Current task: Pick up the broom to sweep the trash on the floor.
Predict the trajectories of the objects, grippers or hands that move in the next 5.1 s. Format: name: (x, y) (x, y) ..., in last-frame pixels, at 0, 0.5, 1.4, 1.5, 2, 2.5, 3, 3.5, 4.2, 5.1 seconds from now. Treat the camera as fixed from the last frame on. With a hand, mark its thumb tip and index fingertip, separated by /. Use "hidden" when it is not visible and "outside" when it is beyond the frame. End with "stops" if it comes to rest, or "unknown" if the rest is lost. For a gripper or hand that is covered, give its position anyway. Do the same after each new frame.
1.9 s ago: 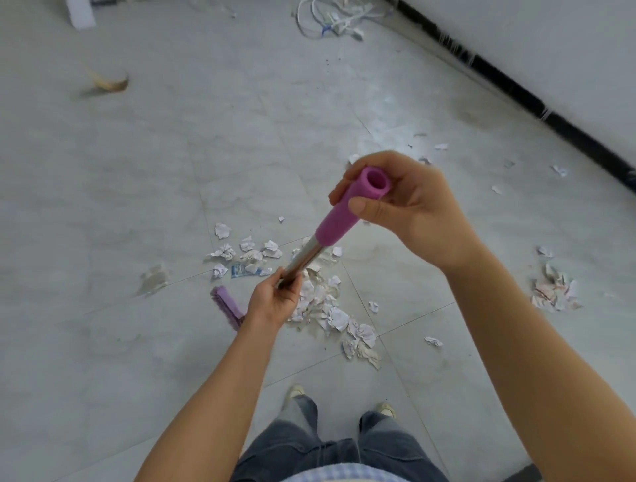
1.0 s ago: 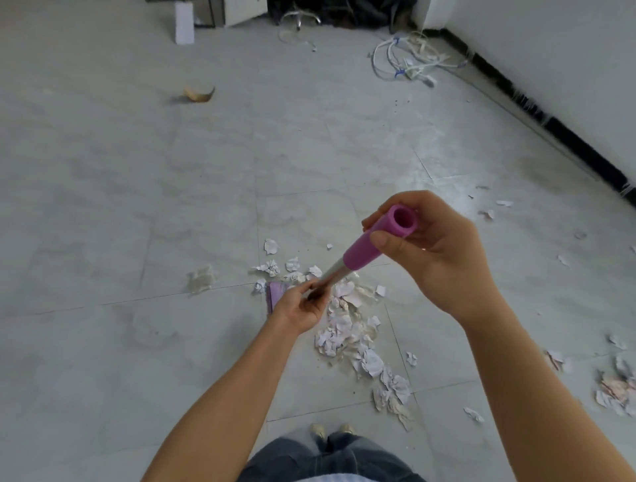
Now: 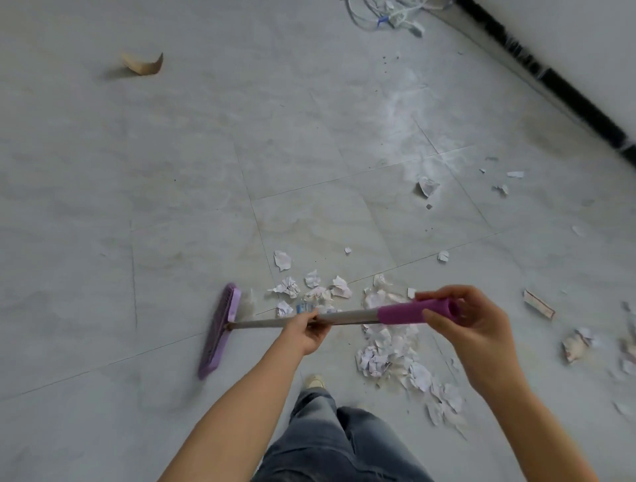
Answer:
purple broom with metal handle: (318, 319) (396, 284) (485, 356) (552, 379) outside outside outside (615, 300) (433, 224) (622, 141)
pile of crumpled white paper scraps: (388, 353) (403, 349) (450, 375) (484, 394) (558, 443) (558, 443) outside (455, 344) stops
left hand: (319, 310)/(321, 312) (401, 276)/(401, 282) (462, 344)/(469, 350) (517, 360)/(523, 368) (591, 384)/(608, 397) (552, 420)/(568, 429) outside (527, 270)/(542, 277) (416, 235)/(420, 236) (584, 183)/(584, 185)
right hand: (417, 314)/(428, 301) outside (632, 427)/outside outside outside outside outside outside (534, 223)/(554, 205) outside

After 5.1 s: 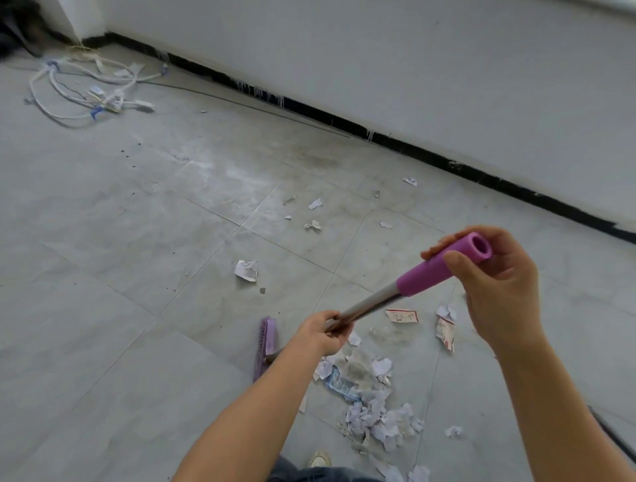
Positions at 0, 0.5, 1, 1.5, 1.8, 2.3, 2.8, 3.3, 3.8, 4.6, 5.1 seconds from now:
purple broom with metal handle: (336, 323) (236, 210) (221, 232) (263, 201) (233, 164) (222, 131) (273, 112) (316, 103) (365, 82) (394, 146) (461, 120)
left hand: (345, 315)/(346, 320) (258, 225)/(253, 222) (238, 252)/(235, 250) (303, 235)/(298, 234) (280, 199)/(277, 199) (241, 153)/(241, 151) (273, 139)/(274, 136) (320, 133)/(321, 131) (378, 130)/(376, 125) (392, 184)/(393, 183) (464, 151)/(461, 155)
right hand: (448, 258)/(460, 234) (310, 215)/(300, 200) (262, 235)/(267, 230) (253, 119)/(272, 133) (193, 66)/(210, 76) (259, 87)/(258, 84) (308, 76)/(315, 74) (350, 79)/(352, 72) (403, 12)/(402, 3) (452, 115)/(450, 106) (488, 63)/(495, 75)

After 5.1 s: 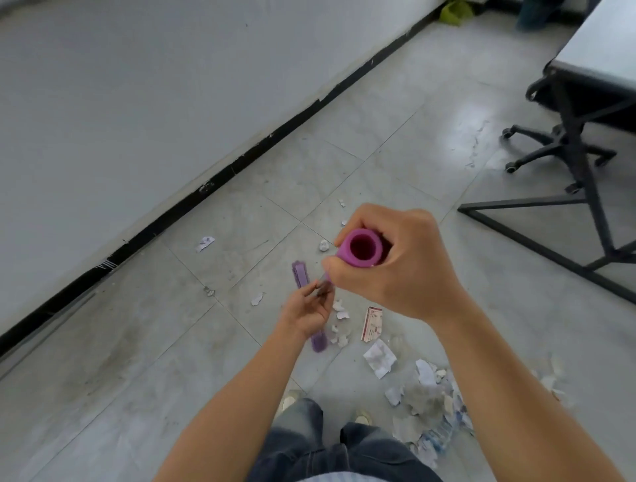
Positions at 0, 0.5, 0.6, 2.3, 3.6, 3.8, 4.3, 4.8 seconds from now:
purple broom with metal handle: (322, 286) (174, 217) (158, 210) (382, 300) (363, 219) (350, 185) (378, 171) (435, 194)
pile of crumpled white paper scraps: (432, 409) (432, 409) (432, 409) (432, 409) (432, 409) (432, 409) (432, 409) (429, 323)
bunch of red-and-white paper scraps: (363, 235) (363, 235) (363, 235) (363, 235) (363, 235) (363, 235) (374, 145) (404, 167)
left hand: (327, 267)/(330, 273) (194, 229)/(190, 229) (178, 223)/(175, 221) (399, 306)/(400, 308) (369, 226)/(368, 225) (354, 202)/(352, 199) (383, 198)/(382, 194) (453, 236)/(450, 231)
right hand: (318, 258)/(342, 252) (192, 187)/(210, 197) (169, 189)/(188, 195) (570, 297)/(569, 313) (437, 223)/(435, 233) (402, 187)/(406, 201) (422, 173)/(419, 171) (539, 173)/(522, 149)

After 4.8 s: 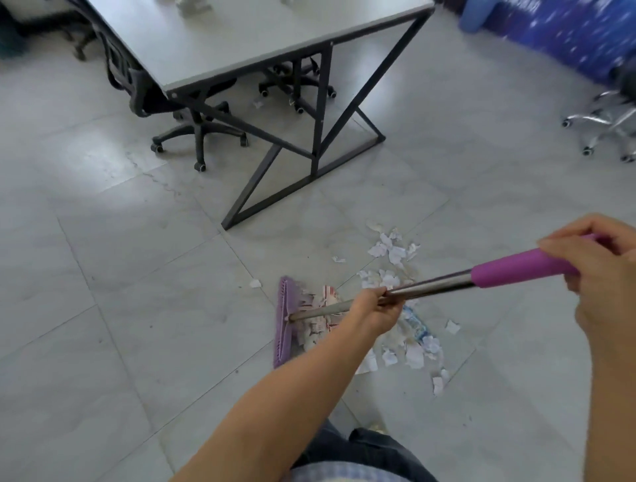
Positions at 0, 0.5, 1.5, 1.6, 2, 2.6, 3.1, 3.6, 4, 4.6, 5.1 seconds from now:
purple broom with metal handle: (386, 297) (309, 320) (466, 285) (468, 269) (472, 236) (430, 208) (348, 276) (393, 257) (392, 286) (211, 294) (116, 272)
pile of crumpled white paper scraps: (402, 323) (385, 322) (385, 322) (385, 322) (385, 322) (399, 292) (377, 298) (380, 295) (381, 297) (265, 279) (190, 253)
bunch of red-and-white paper scraps: (316, 313) (338, 302) (338, 302) (338, 302) (338, 302) (338, 302) (362, 221) (332, 310) stops
left hand: (392, 286)/(394, 290) (315, 316)/(316, 318) (450, 287)/(453, 288) (448, 273)/(453, 274) (450, 249)/(454, 248) (423, 236)/(425, 232) (341, 312)/(348, 309) (389, 285)/(390, 286) (388, 307)/(387, 305) (220, 318)/(217, 314) (119, 293)/(118, 291)
right hand: (539, 237)/(541, 243) (404, 323)/(410, 335) outside (629, 290)/outside (585, 271)/(592, 273) (454, 234)/(451, 226) (296, 327)/(300, 305) (346, 263)/(337, 259) (344, 270)/(337, 272) (103, 270)/(96, 266) outside

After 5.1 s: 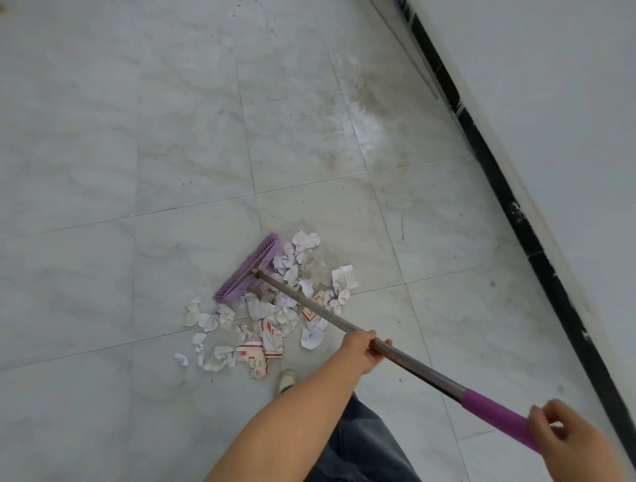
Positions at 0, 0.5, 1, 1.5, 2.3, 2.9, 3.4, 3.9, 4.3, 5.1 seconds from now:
purple broom with metal handle: (370, 342) (197, 349) (230, 329) (363, 313) (354, 343) (480, 468) (496, 415) outside outside hidden
pile of crumpled white paper scraps: (278, 306) (239, 306) (207, 306) (256, 308) (353, 346) outside hidden hidden hidden hidden
bunch of red-and-white paper scraps: (258, 346) (258, 346) (218, 355) (295, 347) (320, 366) (320, 366) (320, 366) (320, 366) hidden hidden
left hand: (379, 336)/(379, 336) (212, 339)/(211, 339) (251, 321)/(253, 320) (374, 303)/(374, 307) (356, 329)/(358, 334) (460, 432)/(450, 424) (451, 353)/(460, 368) (579, 337)/(596, 366) outside outside
right hand: (521, 415)/(513, 416) (268, 324)/(282, 334) (304, 280)/(306, 294) unknown

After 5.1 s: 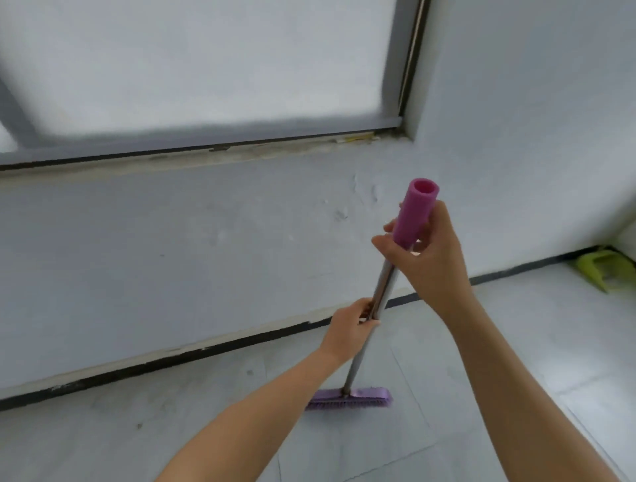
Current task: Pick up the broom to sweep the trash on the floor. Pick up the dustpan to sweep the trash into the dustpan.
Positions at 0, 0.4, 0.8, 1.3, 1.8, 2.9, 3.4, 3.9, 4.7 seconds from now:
purple broom with metal handle: (374, 310) (458, 249) (560, 228) outside outside outside outside outside outside
green long-handled dustpan: (604, 268) (604, 268) (604, 268) (604, 268) (604, 268) (604, 268) outside outside outside
left hand: (376, 318)/(375, 307) (460, 266)/(464, 259) (557, 254)/(565, 250) outside outside outside outside outside outside
right hand: (368, 236)/(397, 210) (477, 199)/(496, 178) (599, 180)/(625, 159) outside outside outside outside outside outside

